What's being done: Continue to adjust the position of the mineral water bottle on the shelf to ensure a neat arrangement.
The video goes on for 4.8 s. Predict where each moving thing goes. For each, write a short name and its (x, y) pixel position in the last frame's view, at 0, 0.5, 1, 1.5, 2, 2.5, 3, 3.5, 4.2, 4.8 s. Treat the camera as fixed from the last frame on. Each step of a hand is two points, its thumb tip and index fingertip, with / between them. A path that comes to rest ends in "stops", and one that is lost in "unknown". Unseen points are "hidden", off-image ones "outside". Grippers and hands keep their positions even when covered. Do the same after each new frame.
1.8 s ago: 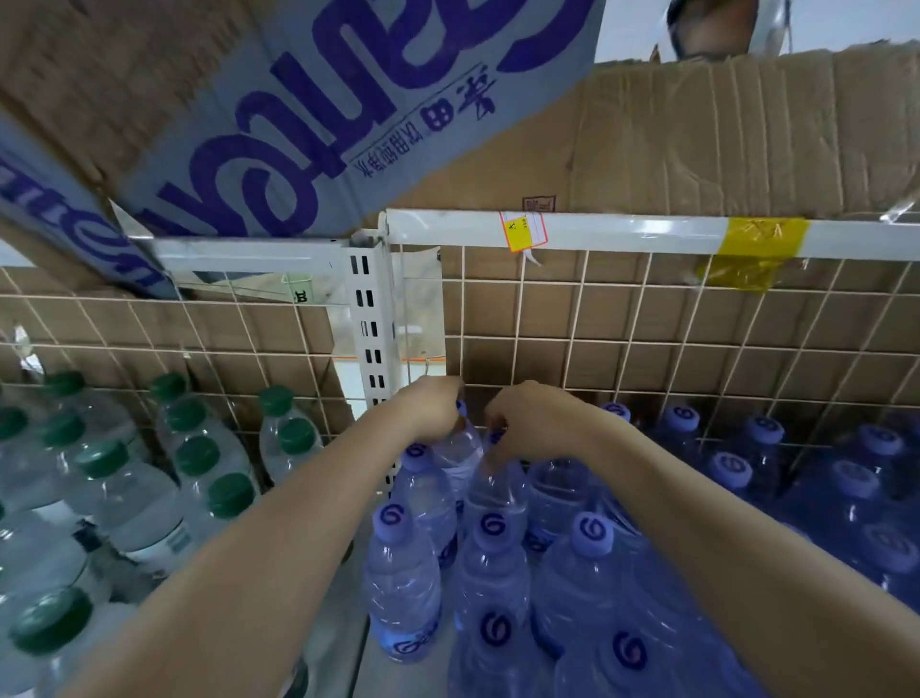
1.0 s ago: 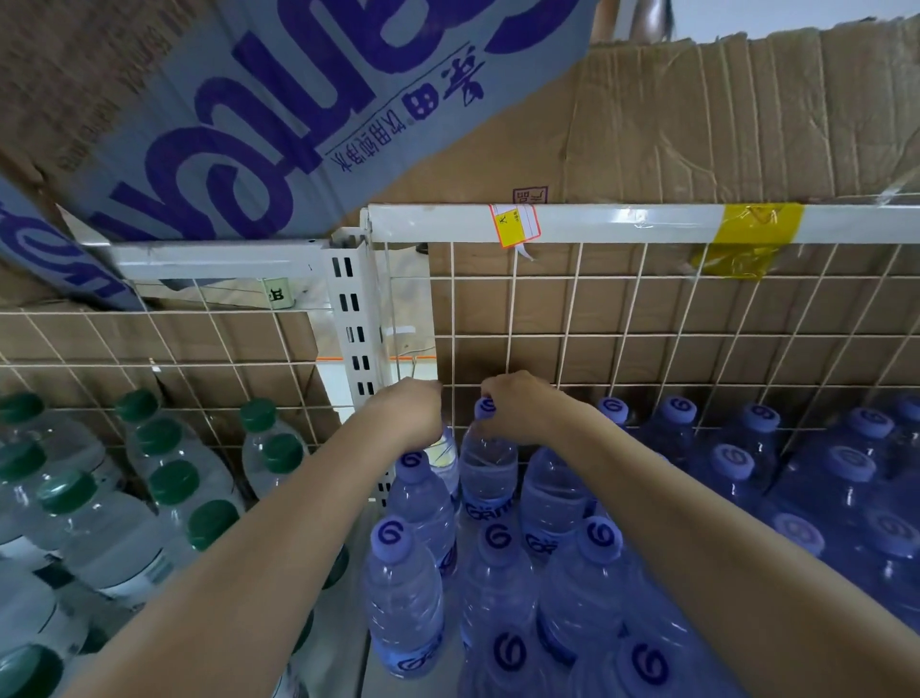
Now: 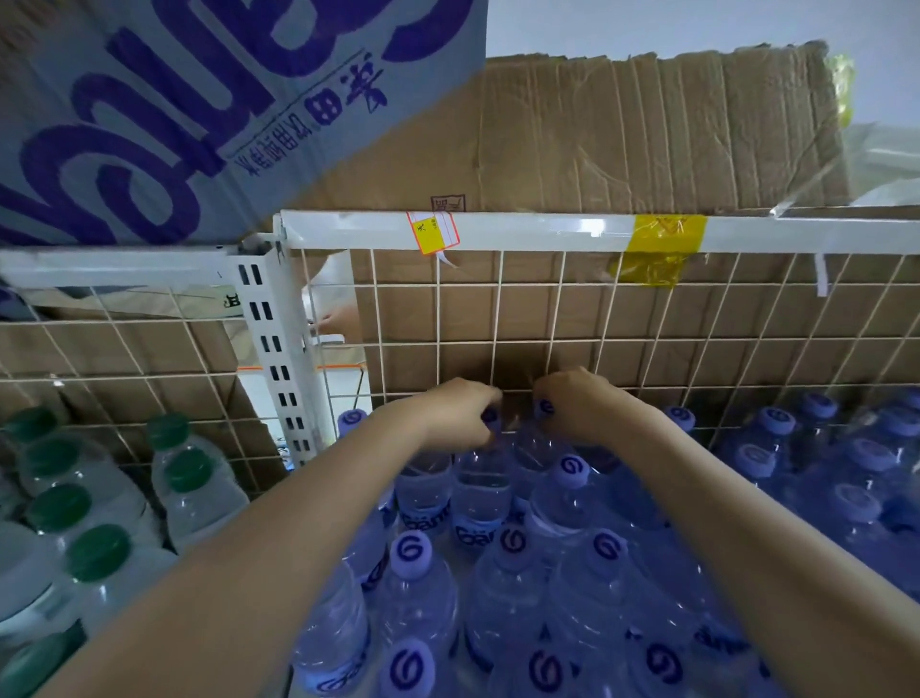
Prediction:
blue-capped water bottle: (482, 482) (489, 479) (496, 466) (500, 468) (383, 590) stops
blue-capped water bottle: (417, 602) (417, 602) (417, 602) (417, 602) (417, 602) (418, 584) (407, 548) (402, 554) (405, 557) (406, 561)
blue-capped water bottle: (506, 593) (506, 593) (506, 593) (506, 593) (506, 593) (506, 593) (506, 593) (506, 593) (500, 545) (490, 529)
left hand: (498, 442)/(503, 425) (500, 433)/(492, 417) (493, 427)/(491, 412) (487, 423)/(484, 409) (375, 481)/(356, 461) (361, 496)/(343, 477) (354, 493)/(359, 476) (345, 492)/(354, 470) (433, 477)/(442, 465) (434, 478)/(437, 472)
right hand: (536, 422)/(534, 407) (542, 429)/(543, 412) (540, 433)/(548, 416) (525, 425)/(543, 409) (425, 447)/(451, 438) (403, 539)/(433, 526) (397, 474)/(409, 487) (389, 493)/(449, 495) (483, 486)/(523, 485) (486, 484)/(490, 459)

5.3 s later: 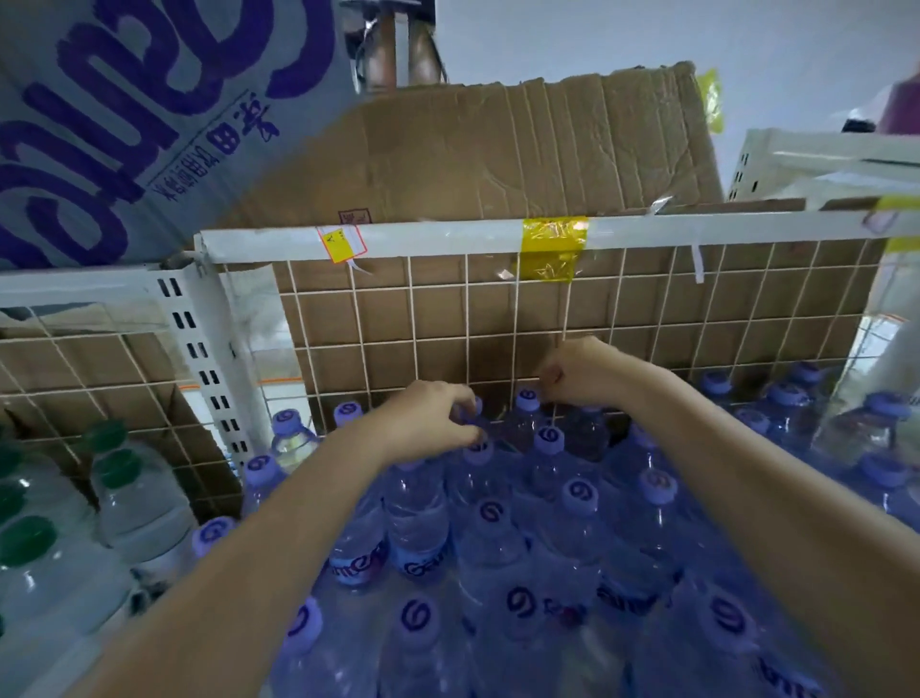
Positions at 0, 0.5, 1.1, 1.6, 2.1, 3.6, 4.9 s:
blue-capped water bottle: (523, 425) (523, 425) (523, 425) (523, 425) (523, 423) (526, 424) (532, 407)
blue-capped water bottle: hidden hidden hidden (630, 470) (630, 470) (630, 470) (606, 478)
left hand: (487, 433)/(481, 417) (498, 464)/(485, 449) (496, 468)/(503, 448) (491, 393)/(485, 375) (476, 408)/(484, 401) (536, 400)/(543, 387) (567, 447)/(559, 448)
right hand: (536, 388)/(546, 389) (536, 464)/(549, 443) (535, 464)/(536, 444) (543, 389)/(555, 380) (513, 413)/(519, 399) (563, 392)/(587, 386) (586, 435)/(619, 444)

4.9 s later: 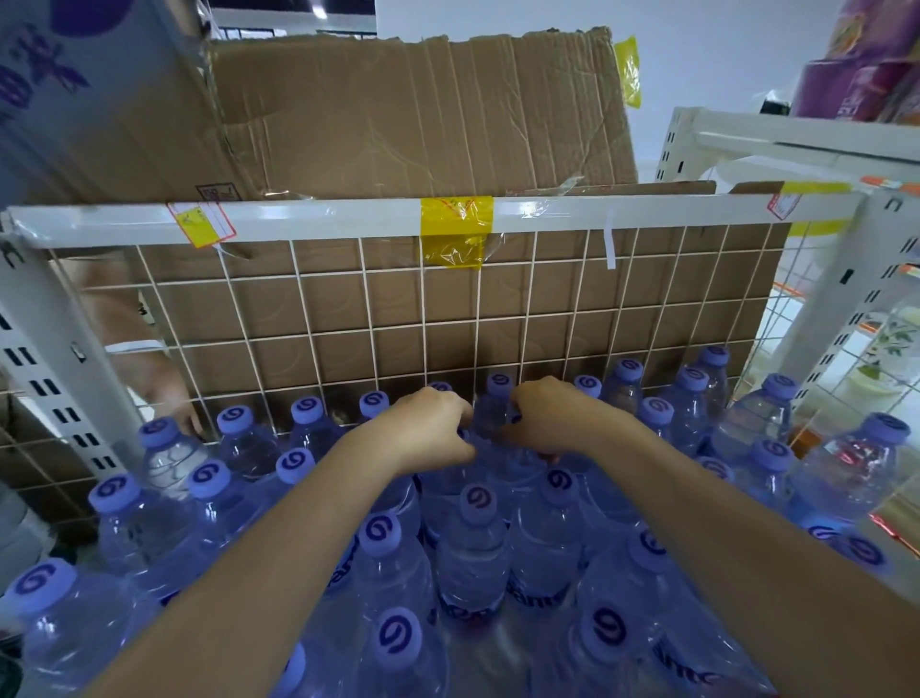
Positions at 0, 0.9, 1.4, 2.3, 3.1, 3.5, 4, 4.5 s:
blue-capped water bottle: (586, 394) (573, 431) (556, 427) (565, 396) (570, 396) (569, 394) (566, 392) hidden
blue-capped water bottle: (520, 472) (503, 464) (503, 464) (503, 464) (503, 464) (503, 464) (503, 464) hidden
blue-capped water bottle: hidden (638, 442) (638, 442) (580, 467) (577, 472) stops
left hand: (472, 447)/(465, 448) (501, 395)/(507, 379) (495, 393)/(504, 377) (518, 391)/(516, 362) (569, 376)/(565, 354) (558, 384)/(559, 376) (561, 386)/(561, 372) (599, 392)/(584, 398)
right hand: (494, 431)/(527, 440) (554, 392)/(559, 379) (532, 387)/(537, 376) (566, 414)/(600, 416) (617, 368)/(635, 363) (596, 380)/(601, 367) (595, 386)/(614, 367) (636, 421)/(646, 421)

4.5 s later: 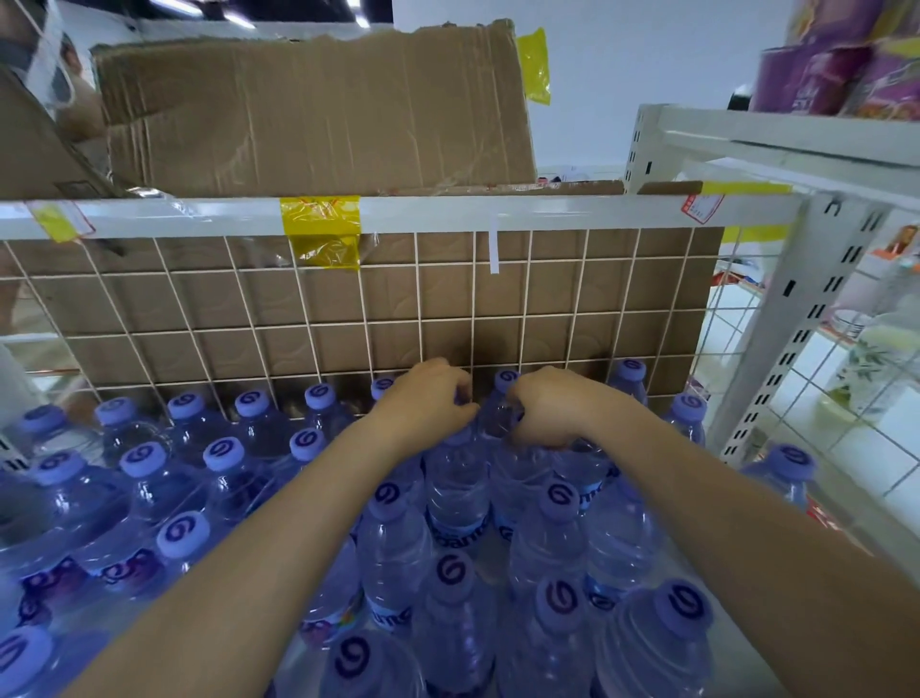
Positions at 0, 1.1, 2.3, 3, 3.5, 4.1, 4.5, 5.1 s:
blue-capped water bottle: (499, 410) (502, 408) hidden (497, 386) stops
blue-capped water bottle: (581, 472) (574, 433) (612, 407) (612, 407) (612, 407) (587, 397) (575, 406) (565, 394)
blue-capped water bottle: hidden (705, 394) (705, 394) (705, 394) (705, 394) (651, 409) (635, 398) (635, 398)
blue-capped water bottle: (457, 486) (459, 505) (459, 505) (459, 505) (459, 505) hidden hidden hidden
blue-capped water bottle: (519, 482) (523, 466) stops
blue-capped water bottle: (621, 544) (621, 544) (617, 534) (596, 487) (602, 482) stops
left hand: (478, 402)/(466, 408) (509, 380)/(513, 370) (552, 420)/(534, 419) (540, 421)/(537, 418) (565, 403)/(537, 409) (562, 376)/(572, 353) (573, 390)/(570, 360) (581, 400)/(574, 390)
right hand: (515, 435)/(530, 436) (551, 390)/(558, 384) (595, 503)/(621, 481) (577, 419)/(606, 430) (605, 346)/(628, 351) (611, 380)/(616, 375) (668, 419)/(701, 418) (634, 419)/(649, 421)

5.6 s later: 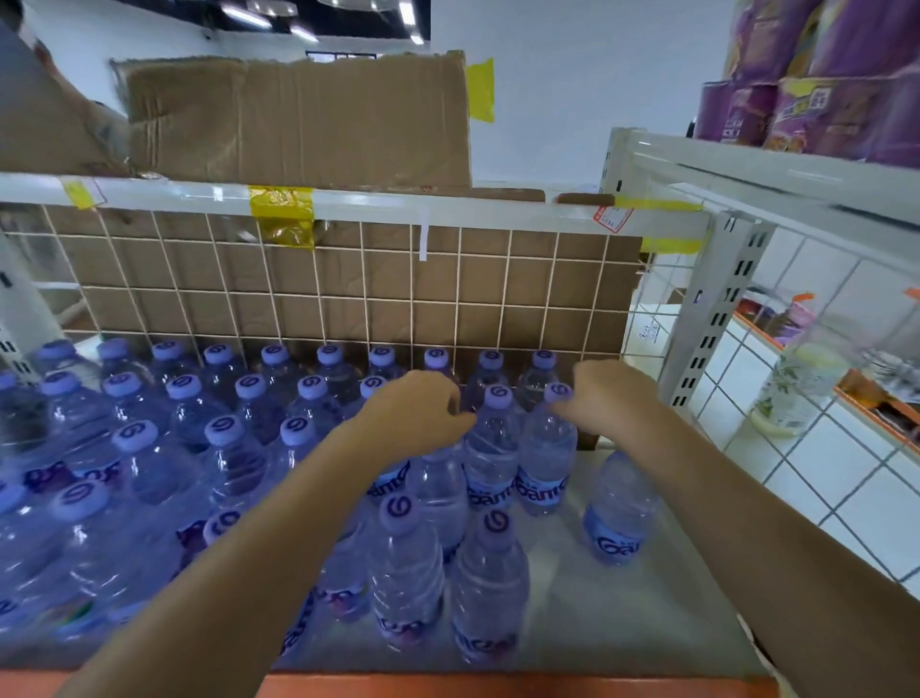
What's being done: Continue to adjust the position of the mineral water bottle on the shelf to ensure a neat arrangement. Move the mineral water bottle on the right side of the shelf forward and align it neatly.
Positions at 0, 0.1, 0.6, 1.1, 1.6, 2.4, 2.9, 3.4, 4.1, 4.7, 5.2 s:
blue-capped water bottle: (620, 507) (620, 507) (618, 500) (592, 420) (587, 419) (593, 375) stops
blue-capped water bottle: (437, 496) (437, 496) (451, 509) (511, 493) (536, 491) (621, 453) (625, 446) (572, 461) (572, 461) hidden hidden
blue-capped water bottle: (489, 587) (489, 587) (489, 587) (489, 587) (489, 587) (489, 587) (489, 587) (489, 587) (524, 550) (611, 501) (618, 505)
blue-capped water bottle: (405, 573) (405, 573) (405, 573) (405, 573) (405, 573) (405, 573) (405, 573) (405, 573) (434, 558) (540, 506) (554, 509)
left hand: (470, 413)/(439, 424) (464, 447)/(427, 447) (476, 454)/(455, 445) (538, 456)/(512, 434) (555, 453)/(533, 433) (632, 396)/(620, 385) (622, 394)/(612, 378) (474, 400)/(446, 397) (459, 492)/(429, 478) (570, 441)/(552, 432) (582, 433)/(555, 421)
right hand: (551, 397)/(578, 398) (571, 410)/(593, 406) (621, 436)/(637, 431) (600, 372)/(608, 372) (597, 356)/(616, 348) (633, 371)/(622, 379) (633, 383)/(618, 386) (533, 378)/(542, 393) (523, 476)/(560, 484) (612, 422)/(640, 436) (611, 422)/(633, 433)

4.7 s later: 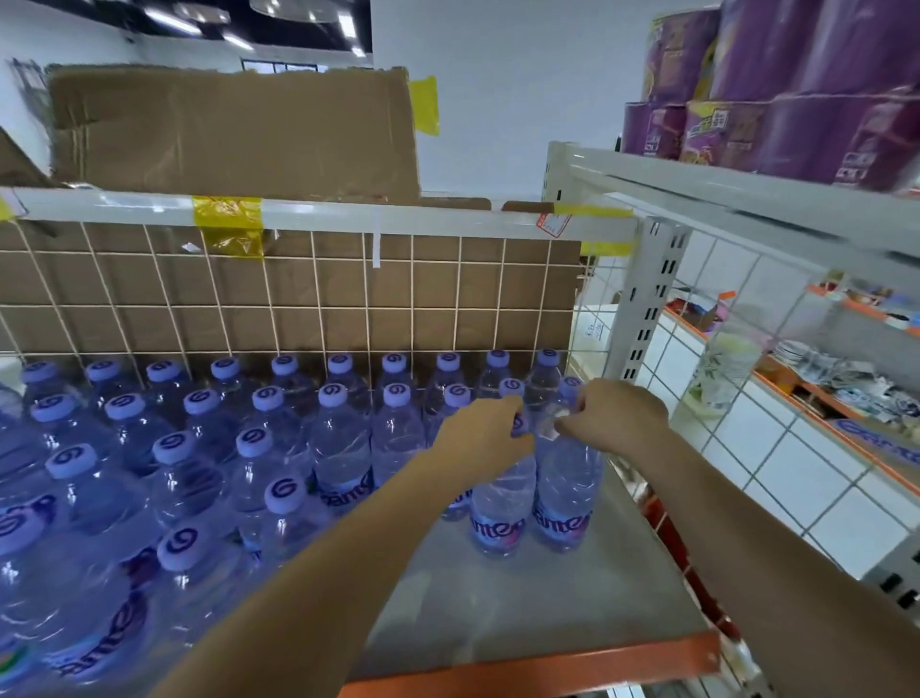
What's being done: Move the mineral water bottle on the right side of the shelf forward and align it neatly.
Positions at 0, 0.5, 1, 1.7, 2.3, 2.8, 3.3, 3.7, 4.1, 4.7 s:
blue-capped water bottle: (566, 486) (573, 489) (573, 493) (579, 466) stops
blue-capped water bottle: (502, 496) (516, 498) (517, 496) (454, 506) stops
blue-capped water bottle: hidden hidden hidden (291, 563) (424, 506) (445, 505) (444, 511) (409, 514) stops
blue-capped water bottle: hidden hidden hidden (260, 491) (345, 509) (377, 511) (392, 508) (382, 512) stops
blue-capped water bottle: (232, 625) (232, 625) (232, 625) (232, 625) (232, 625) (232, 625) (232, 625) (232, 625) (226, 608) (310, 528)
blue-capped water bottle: hidden hidden hidden (151, 550) hidden hidden hidden hidden (146, 530) (182, 548)
left hand: (526, 432)/(509, 425) (536, 424)/(511, 415) (529, 442)/(507, 409) (267, 452)/(259, 446) (361, 450)/(337, 442) (402, 435)/(376, 430) (414, 432)/(390, 429) (334, 412)/(303, 415) (203, 457)/(193, 436) (242, 461)/(207, 458)
right hand: (563, 412)/(588, 422) (562, 412)/(583, 421) (556, 406)/(569, 402) (258, 521)/(293, 494) (418, 455)/(437, 446) (453, 446)/(453, 435) (441, 454)/(448, 439) (368, 426)/(386, 417) (141, 578)/(218, 538) (265, 480)/(290, 464)

